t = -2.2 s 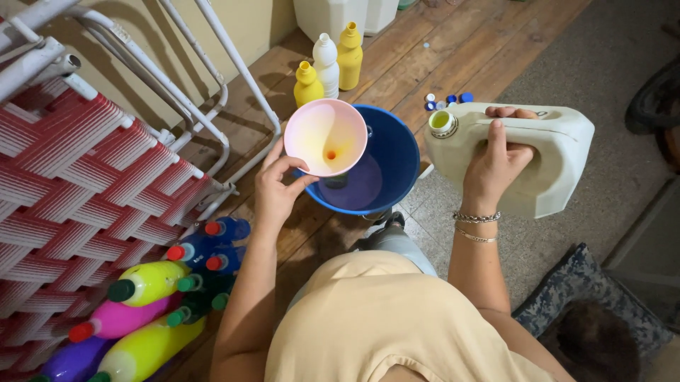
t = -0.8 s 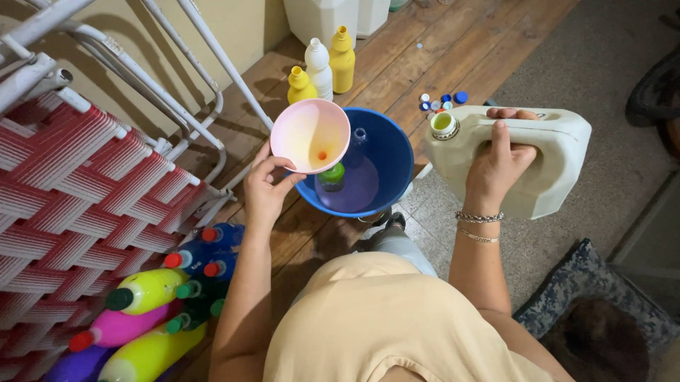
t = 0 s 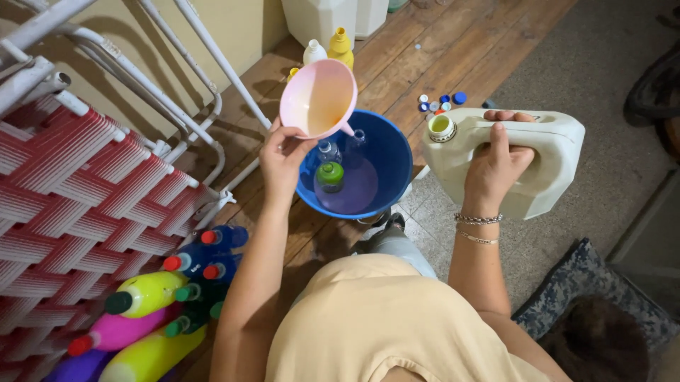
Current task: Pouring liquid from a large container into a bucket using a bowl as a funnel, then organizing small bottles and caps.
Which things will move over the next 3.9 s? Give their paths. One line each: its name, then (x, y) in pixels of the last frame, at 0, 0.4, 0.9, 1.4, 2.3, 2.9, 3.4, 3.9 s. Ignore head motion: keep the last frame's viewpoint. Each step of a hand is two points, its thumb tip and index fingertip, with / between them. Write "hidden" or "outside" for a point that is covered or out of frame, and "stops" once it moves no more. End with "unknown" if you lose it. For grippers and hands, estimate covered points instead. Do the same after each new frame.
pink plastic funnel: (318, 100) (347, 99) (359, 102) (363, 109) stops
large uncapped white jerrycan: (507, 160) (513, 158) (514, 139) (507, 134) (549, 53) (544, 38) stops
left hand: (317, 138)/(303, 135) (342, 136)/(330, 130) (352, 139)/(340, 131) (354, 143)/(343, 134) (358, 144)/(346, 134) (353, 143)/(342, 135) stops
right hand: (495, 121)/(518, 116) (497, 119)/(520, 114) (493, 99)/(517, 92) (462, 98)/(482, 87) (391, 82)/(394, 77) (389, 78)/(389, 72) (393, 84)/(393, 78) (397, 82)/(397, 76)

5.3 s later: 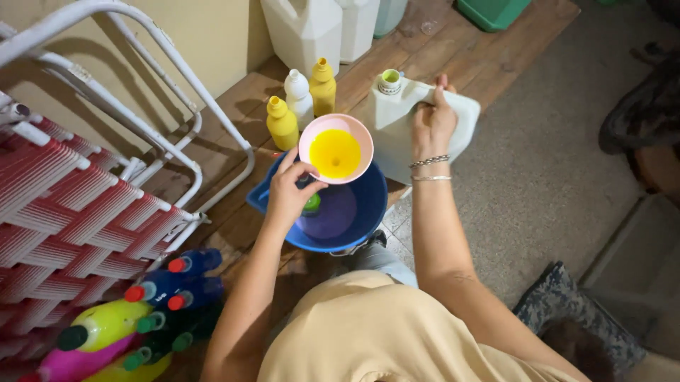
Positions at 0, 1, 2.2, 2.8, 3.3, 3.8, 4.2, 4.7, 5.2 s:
large uncapped white jerrycan: (419, 125) (402, 134) stops
right hand: (440, 84)/(447, 84) (385, 168)/(396, 156) (370, 185)/(386, 167) stops

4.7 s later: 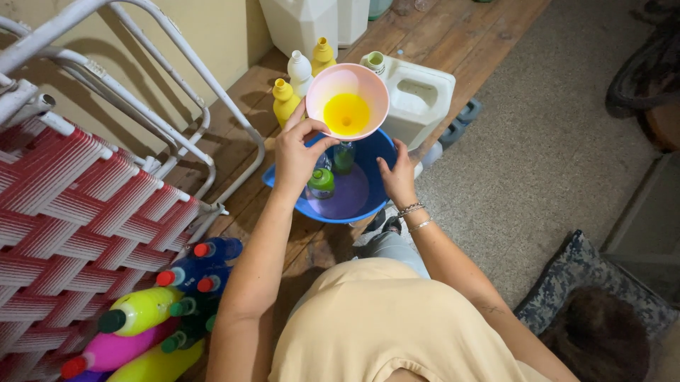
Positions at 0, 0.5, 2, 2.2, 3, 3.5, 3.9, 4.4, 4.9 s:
pink plastic funnel: (347, 102) (346, 105) (348, 116) stops
right hand: (379, 158)/(394, 139) (379, 158)/(394, 139) (379, 159)/(395, 138) (378, 158)/(394, 138) (378, 159)/(394, 139) (379, 159)/(395, 138) (379, 159)/(394, 138) (416, 104)/(418, 96) (426, 57)/(433, 50)

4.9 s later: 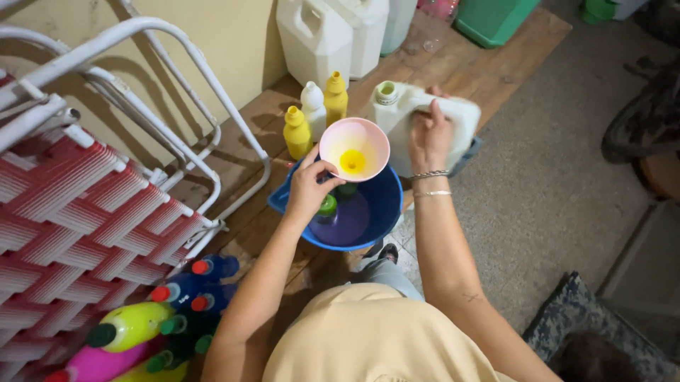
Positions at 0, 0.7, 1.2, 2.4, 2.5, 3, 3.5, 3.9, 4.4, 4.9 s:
large uncapped white jerrycan: (419, 131) (515, 116) (508, 117) (510, 104) (509, 103) (511, 103) (469, 130) (446, 142) (408, 129) (418, 137)
right hand: (435, 99)/(442, 93) (428, 102)/(438, 94) (393, 129)/(394, 128) (367, 117)/(380, 127) (378, 130)/(379, 128) (381, 128)/(381, 127) (412, 101)/(420, 90) (457, 88)/(465, 86) (424, 98)/(430, 96) (430, 148)/(431, 142)

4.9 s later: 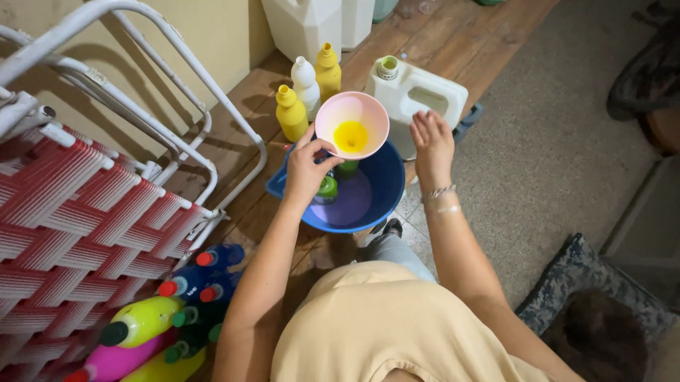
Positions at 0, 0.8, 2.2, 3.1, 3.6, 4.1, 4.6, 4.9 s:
large uncapped white jerrycan: (414, 106) (414, 106) (414, 106) (414, 106) (414, 106) (414, 106) (430, 97) (492, 78)
left hand: (342, 159)/(335, 151) (346, 159)/(339, 151) (345, 163)/(336, 135) (316, 178)/(302, 158) stops
right hand: (429, 118)/(430, 112) (386, 174)/(404, 154) (384, 173)/(403, 155) (386, 173)/(406, 157) (385, 173)/(403, 157) (429, 125)/(430, 117) (449, 52)/(445, 65) (461, 37)/(482, 22)

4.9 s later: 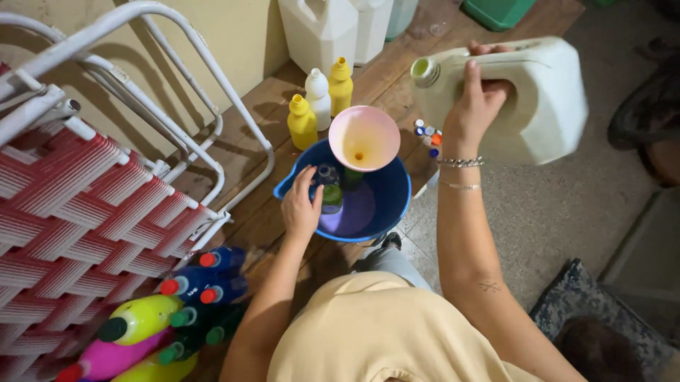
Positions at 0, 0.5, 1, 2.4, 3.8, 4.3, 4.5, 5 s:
large uncapped white jerrycan: (501, 101) (532, 87) (538, 86) (538, 84) (510, 165) (519, 174) stops
left hand: (320, 185)/(314, 169) (337, 177)/(320, 148) (346, 165)/(340, 141) (347, 163)/(340, 158) stops
right hand: (474, 60)/(495, 48) (421, 103)/(431, 88) (394, 120)/(396, 109) (398, 109)/(401, 97) (490, 124)/(517, 116) (501, 132)/(530, 126) (508, 134)/(535, 128) (507, 137)/(534, 131)

